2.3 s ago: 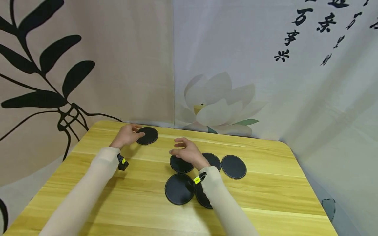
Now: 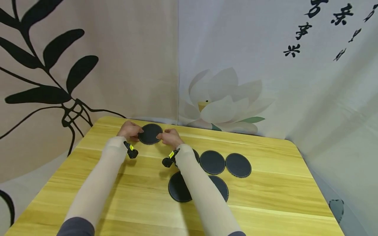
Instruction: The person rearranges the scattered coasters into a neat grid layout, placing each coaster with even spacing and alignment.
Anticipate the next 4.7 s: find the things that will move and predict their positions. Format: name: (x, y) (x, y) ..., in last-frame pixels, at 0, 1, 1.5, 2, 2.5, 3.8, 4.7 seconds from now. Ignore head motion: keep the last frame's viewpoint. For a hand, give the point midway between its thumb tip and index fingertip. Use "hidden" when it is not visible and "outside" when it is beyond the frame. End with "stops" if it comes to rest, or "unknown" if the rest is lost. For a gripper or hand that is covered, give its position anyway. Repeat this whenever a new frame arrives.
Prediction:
round black coaster: (150, 134) (156, 135) (156, 134) (159, 134) (163, 138) (180, 147) (194, 154)
left hand: (139, 130) (142, 131) (142, 131) (145, 131) (149, 134) (165, 143) (180, 149)
right hand: (158, 133) (163, 134) (164, 134) (167, 134) (171, 137) (189, 146) (203, 153)

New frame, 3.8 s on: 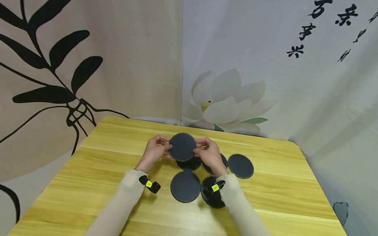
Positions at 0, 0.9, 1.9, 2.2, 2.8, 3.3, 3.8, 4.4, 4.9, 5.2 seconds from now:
round black coaster: (182, 147) (197, 154) (215, 162) (219, 165) (227, 174) (233, 182) (238, 186) (244, 190) (247, 194) (246, 195)
left hand: (168, 143) (182, 149) (199, 157) (204, 159) (212, 168) (217, 175) (221, 179) (226, 182) (225, 187) (224, 186)
right hand: (191, 146) (205, 153) (223, 161) (228, 164) (237, 175) (242, 182) (247, 185) (254, 188) (255, 192) (255, 195)

